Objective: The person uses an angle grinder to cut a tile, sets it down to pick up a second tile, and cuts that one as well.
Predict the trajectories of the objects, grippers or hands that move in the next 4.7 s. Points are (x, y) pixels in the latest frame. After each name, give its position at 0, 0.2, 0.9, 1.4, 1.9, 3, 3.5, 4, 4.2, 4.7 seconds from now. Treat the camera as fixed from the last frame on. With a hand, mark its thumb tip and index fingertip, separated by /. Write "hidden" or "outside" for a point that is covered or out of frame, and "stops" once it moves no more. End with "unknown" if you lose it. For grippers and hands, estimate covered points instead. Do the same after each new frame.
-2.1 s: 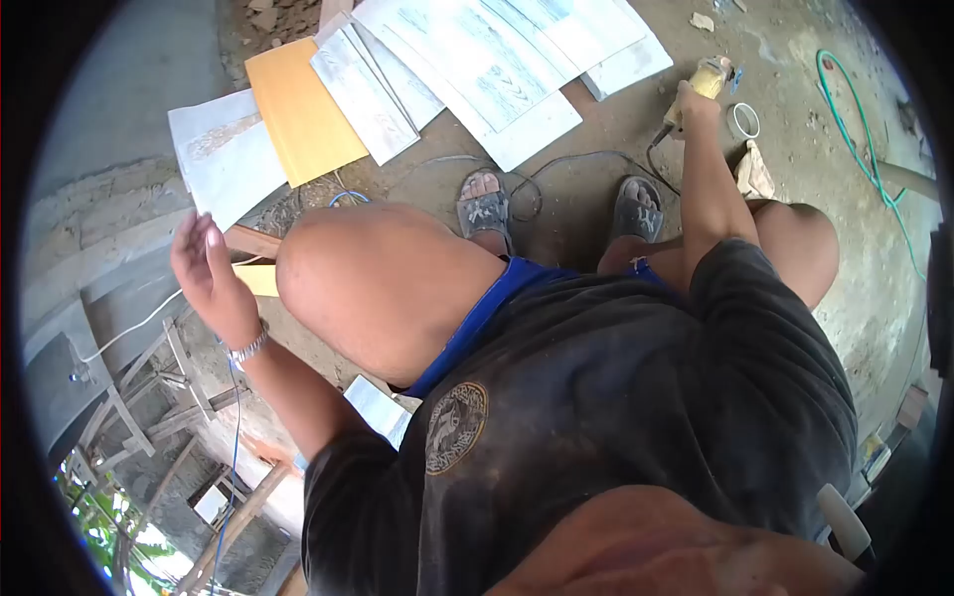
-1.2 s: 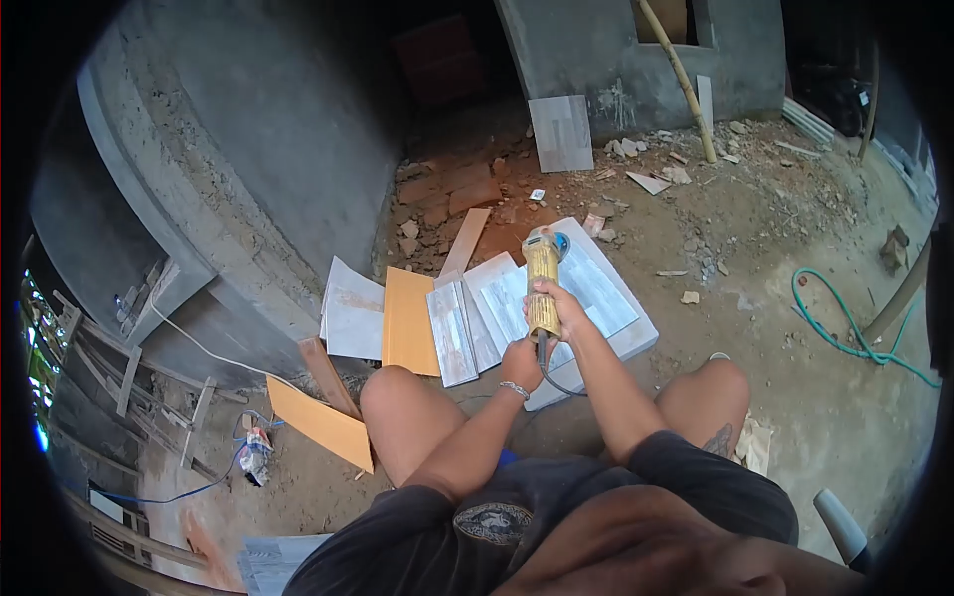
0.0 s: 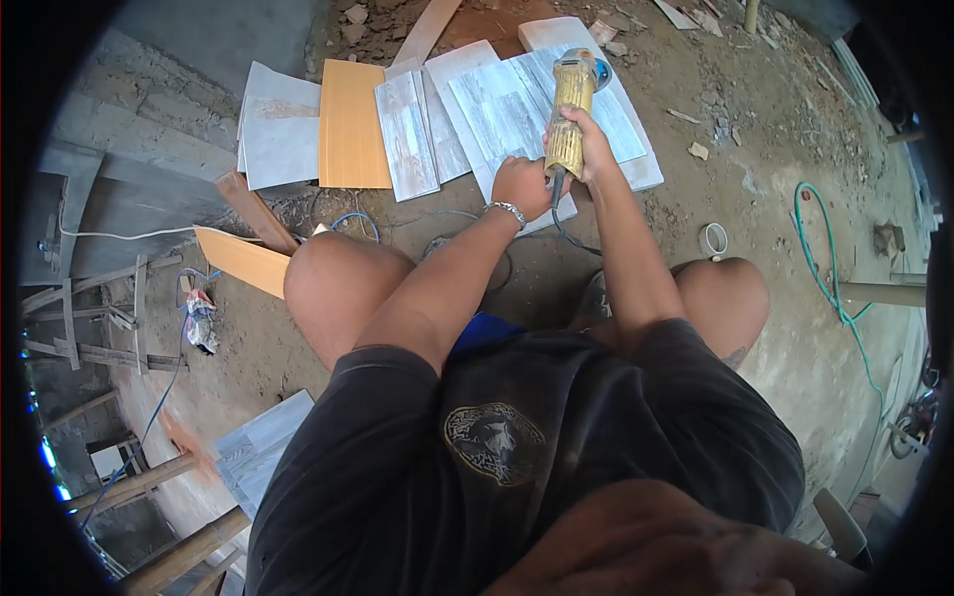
yellow angle grinder: (569, 113) (571, 88) (510, 65) (504, 76) stops
left hand: (571, 180)/(545, 179) (573, 155)/(548, 154) (498, 64)/(504, 69) (498, 73)/(501, 76) stops
right hand: (562, 112)/(553, 117) (565, 82)/(556, 91) (504, 76)/(521, 74) (493, 87)/(512, 84) (494, 91)/(512, 87) (497, 93)/(516, 90) stops

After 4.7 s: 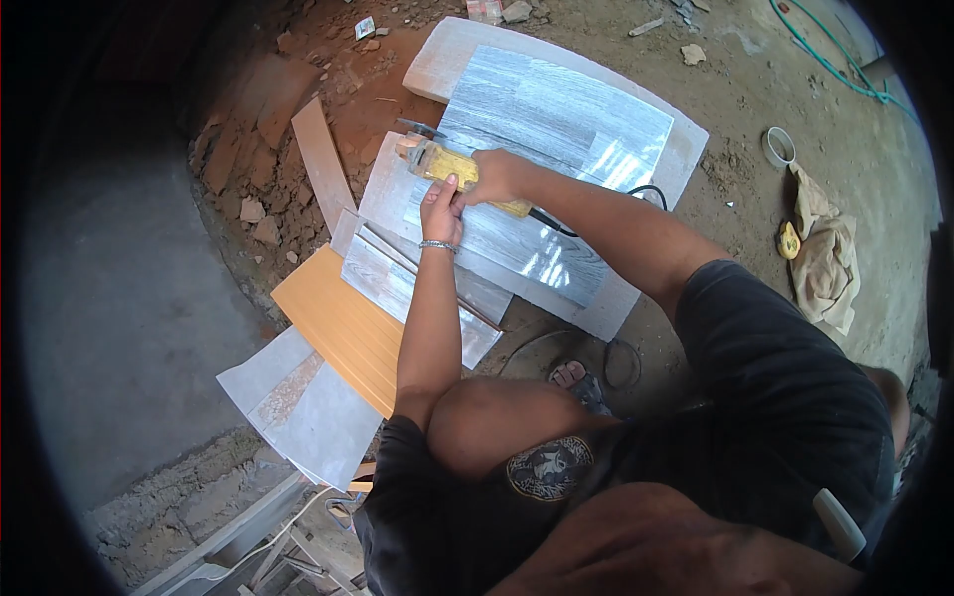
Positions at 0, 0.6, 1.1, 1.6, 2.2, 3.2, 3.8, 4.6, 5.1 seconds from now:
yellow angle grinder: (459, 170) (460, 172) (454, 170) (461, 172) (471, 176) (479, 178) (490, 184) (507, 190) (519, 196)
left hand: (451, 175)/(454, 176) (480, 225)/(459, 211) (521, 268)/(485, 213) unknown
right hand: (460, 208)/(483, 172) (469, 201)/(483, 172) (468, 201)/(480, 172) (475, 203)/(487, 175) (483, 207)/(495, 178) (491, 210)/(502, 180) (502, 213)/(511, 183) (522, 221)/(528, 186) (534, 227)/(543, 198)

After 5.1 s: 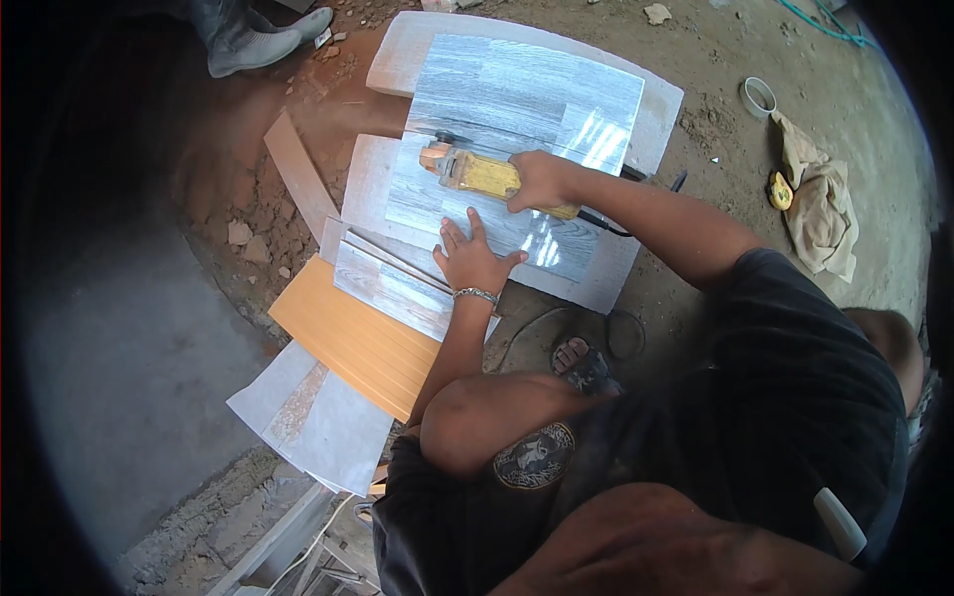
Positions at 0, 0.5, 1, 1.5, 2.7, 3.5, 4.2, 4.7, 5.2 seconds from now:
yellow angle grinder: (495, 179) (507, 181) (520, 185) (531, 187) hidden (575, 205) (591, 209) (603, 215) (618, 222)
right hand: (514, 208)/(521, 178) (527, 212)/(530, 180) (538, 216)/(541, 185) (549, 221)/(551, 190) unknown

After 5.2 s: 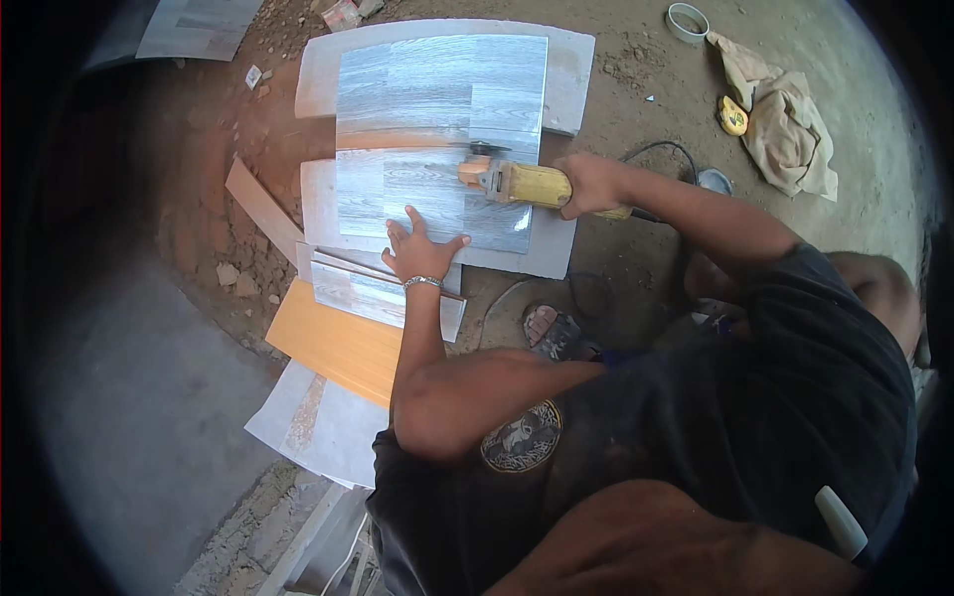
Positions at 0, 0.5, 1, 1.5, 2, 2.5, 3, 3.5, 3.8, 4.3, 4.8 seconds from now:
yellow angle grinder: (544, 186) (555, 188) (572, 189) (607, 196) (529, 142) (543, 119) (581, 94) (572, 90) (595, 116) (590, 132) (436, 146)
right hand: (567, 214)/(558, 188) (576, 216)/(570, 190) (594, 220)/(588, 195) (634, 226)/(625, 200) (562, 179)/(551, 152) (560, 156)/(562, 139) (592, 131)/(595, 116) (585, 128)/(585, 114) (590, 136)/(588, 119) (577, 154)/(574, 131) (454, 175)/(463, 140)

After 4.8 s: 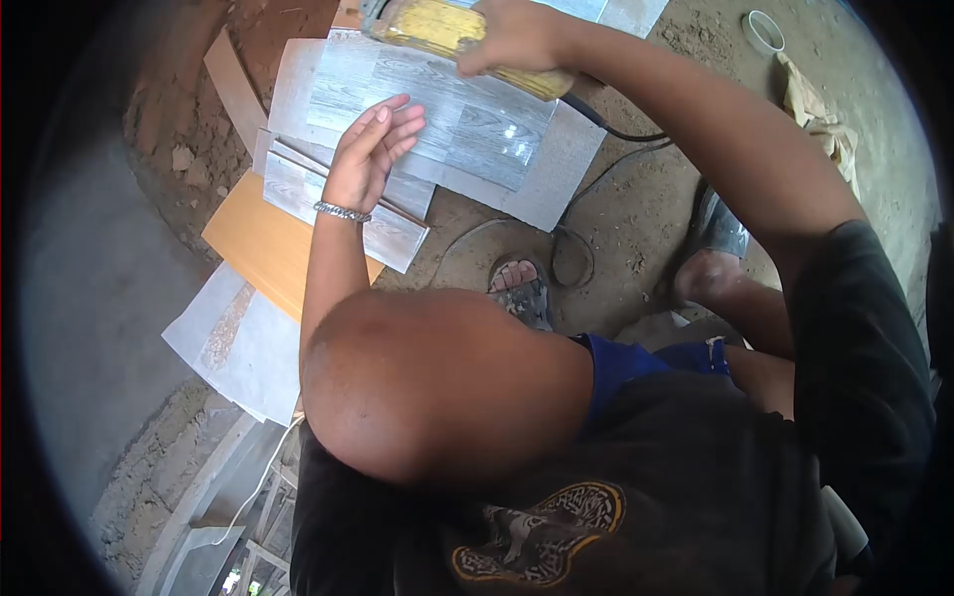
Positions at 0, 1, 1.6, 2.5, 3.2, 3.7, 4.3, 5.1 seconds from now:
yellow angle grinder: (453, 33) (350, 57) (352, 54) (354, 57) (357, 59) (366, 58) (385, 61) (417, 67)
left hand: (378, 106)/(401, 100) (332, 60)/(353, 59) (335, 57)/(356, 58) (335, 59)/(356, 63) (334, 63)/(359, 64) (344, 60)/(367, 66) (364, 63)/(385, 67) (401, 69)/(415, 70)
right hand: (465, 69)/(487, 38) (368, 88)/(384, 81) (370, 88)/(384, 77) (369, 83)/(381, 70) (358, 88)/(386, 71) (363, 95)/(402, 74) (386, 109)/(411, 81) (406, 119)/(419, 85)

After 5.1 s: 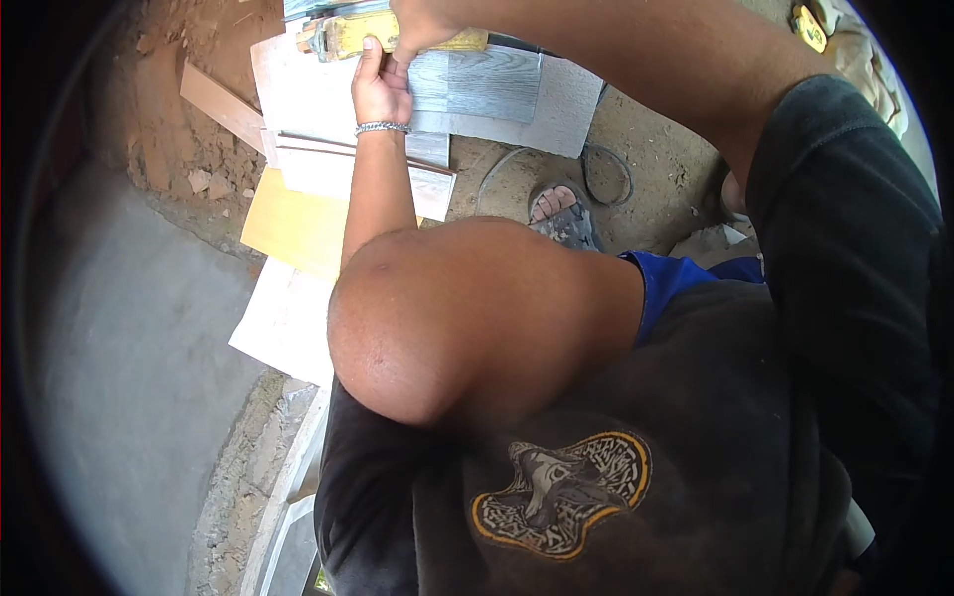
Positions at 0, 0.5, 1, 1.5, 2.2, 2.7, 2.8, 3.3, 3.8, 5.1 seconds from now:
yellow angle grinder: (380, 31) (399, 31) (422, 26) (432, 29) (470, 30) (515, 35) (522, 36) (523, 35) (561, 45) (595, 52)
left hand: (365, 38)/(383, 32) (384, 37)/(400, 32) (434, 71)/(408, 63) (492, 106)/(404, 73) stops
right hand: (383, 90)/(390, 47) (423, 80)/(434, 40) (453, 69)/(469, 35) (462, 58)/(474, 35) (503, 62)/(512, 33) (545, 70)/(549, 24) (551, 71)/(554, 25) (552, 69)/(559, 26) (591, 83)/(594, 41) (627, 92)/(626, 56)

